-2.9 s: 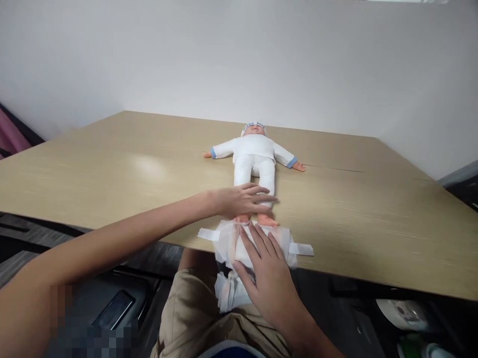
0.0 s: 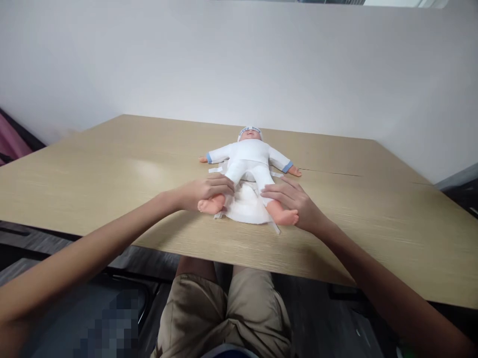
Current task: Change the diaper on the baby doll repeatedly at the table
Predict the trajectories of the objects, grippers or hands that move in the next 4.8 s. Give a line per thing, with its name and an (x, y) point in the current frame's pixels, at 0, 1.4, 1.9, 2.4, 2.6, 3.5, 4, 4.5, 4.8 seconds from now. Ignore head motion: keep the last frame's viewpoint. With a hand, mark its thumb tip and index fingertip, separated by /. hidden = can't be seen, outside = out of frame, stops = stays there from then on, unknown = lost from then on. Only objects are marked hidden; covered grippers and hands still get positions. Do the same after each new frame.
white diaper with orange print: (248, 202) (250, 190) (250, 169) (248, 182) (249, 182) (249, 195) (248, 193) (247, 192) (249, 182)
left hand: (227, 210)/(236, 200) (234, 182)/(230, 188) (246, 144)/(239, 151) (235, 160)/(233, 164) (233, 155)/(233, 155) (274, 184)/(271, 174) (271, 183)/(275, 161) (272, 182)/(276, 156) (248, 161)/(251, 155)
right hand: (277, 202)/(260, 196) (269, 189)/(268, 193) (262, 152)/(258, 154) (272, 169)/(274, 173) (279, 178)/(283, 181) (286, 181)/(292, 192) (264, 164)/(272, 174) (270, 177)/(262, 167) (268, 183)/(260, 165)

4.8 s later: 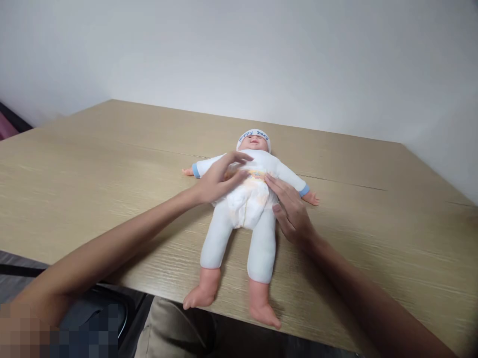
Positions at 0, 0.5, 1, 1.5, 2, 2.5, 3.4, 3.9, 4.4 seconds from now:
white diaper with orange print: (248, 200) (244, 197) (239, 201) (242, 200) (240, 200) (247, 195) (250, 189) (249, 190) (247, 192)
left hand: (248, 173)/(253, 162) (211, 193)/(200, 192) (220, 169)/(204, 180) (231, 170)/(229, 170) (225, 166)/(222, 170) (233, 223)/(222, 231) (236, 210)/(231, 209) (236, 210)/(228, 206) (235, 204)/(224, 188)
right hand: (272, 203)/(263, 177) (250, 174)/(246, 174) (226, 180)/(229, 164) (235, 172)/(230, 160) (249, 172)/(238, 162) (253, 230)/(253, 233) (251, 223)/(251, 214) (248, 225)/(253, 215) (256, 210)/(266, 206)

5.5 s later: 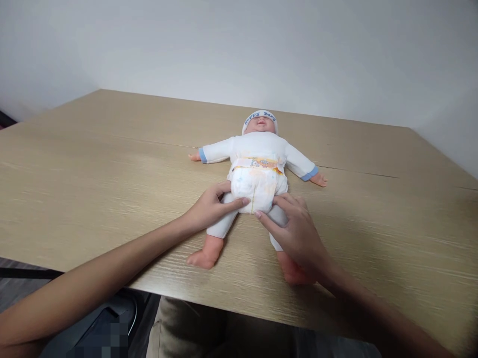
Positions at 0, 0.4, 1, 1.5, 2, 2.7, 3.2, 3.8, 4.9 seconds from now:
baby doll in white outfit: (258, 167) (258, 167) (258, 167) (258, 167) (258, 167) (258, 167) (260, 174) (266, 180) hidden
left hand: (250, 201)/(249, 198) (251, 213)/(250, 189) (247, 209)/(251, 196) (248, 200)/(248, 197) (242, 189)/(241, 192) (217, 182)/(223, 182) (228, 156)/(221, 146) (235, 164)/(220, 162) unknown
right hand: (259, 210)/(265, 214) (262, 203)/(267, 211) (259, 207)/(266, 213) (262, 205)/(269, 211) (270, 201)/(272, 206) (303, 196)/(293, 185) (290, 164)/(296, 157) (298, 162)/(297, 164) unknown

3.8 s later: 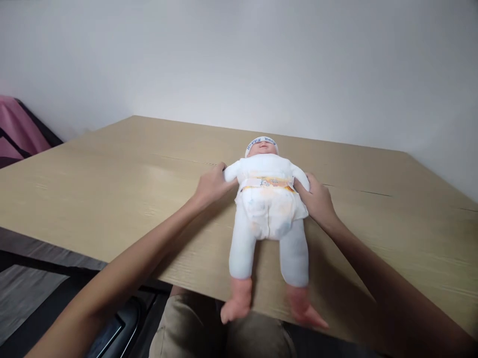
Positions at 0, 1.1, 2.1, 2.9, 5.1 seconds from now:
baby doll in white outfit: (267, 192) hidden outside outside outside
white diaper with orange print: (269, 207) (269, 207) outside outside hidden

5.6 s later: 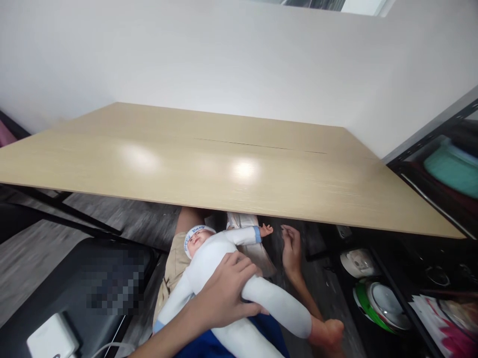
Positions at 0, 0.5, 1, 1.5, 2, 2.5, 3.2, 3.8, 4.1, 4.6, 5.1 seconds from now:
baby doll in white outfit: (226, 275) (221, 280) (208, 305) (251, 285) (257, 231) (248, 197) (242, 154) (242, 149) stops
left hand: (268, 316)/(262, 281) (263, 324)/(262, 286) (169, 308)/(158, 289) (196, 269)/(198, 241) (214, 210)/(222, 193) (213, 179)/(208, 176) (220, 144)/(213, 143) (215, 142)/(211, 136) (212, 142)/(210, 135) (196, 136)/(195, 139) (196, 137)/(193, 143)
right hand: (284, 230)/(281, 226) (237, 243)/(232, 233) (219, 252)/(213, 241) (281, 235)/(275, 221) (293, 211)/(294, 200) (280, 186)/(279, 182) (260, 147)/(265, 149) (261, 144)/(264, 144) (263, 145)/(264, 142) (281, 147)/(282, 149) (281, 150)/(281, 153)

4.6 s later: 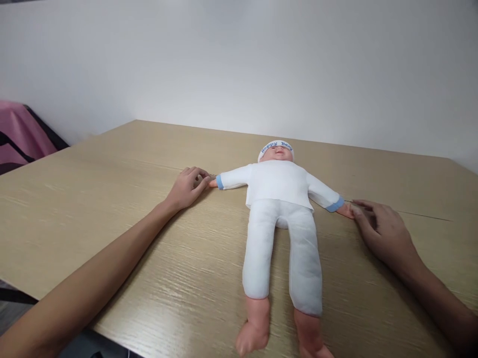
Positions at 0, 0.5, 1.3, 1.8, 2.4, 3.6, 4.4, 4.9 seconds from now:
left hand: (209, 178)/(208, 179) (210, 178)/(204, 184) (209, 176)/(205, 183) (209, 177)/(205, 183) (210, 178)/(210, 181) (230, 188)/(225, 174) (212, 174)/(209, 177) (211, 174)/(205, 181)
right hand: (356, 208)/(351, 205) (354, 211)/(351, 213) (351, 211)/(349, 211) (352, 211)/(349, 210) (351, 211)/(348, 211) (324, 205)/(329, 194) (317, 202)/(321, 194) (316, 201)/(322, 197)

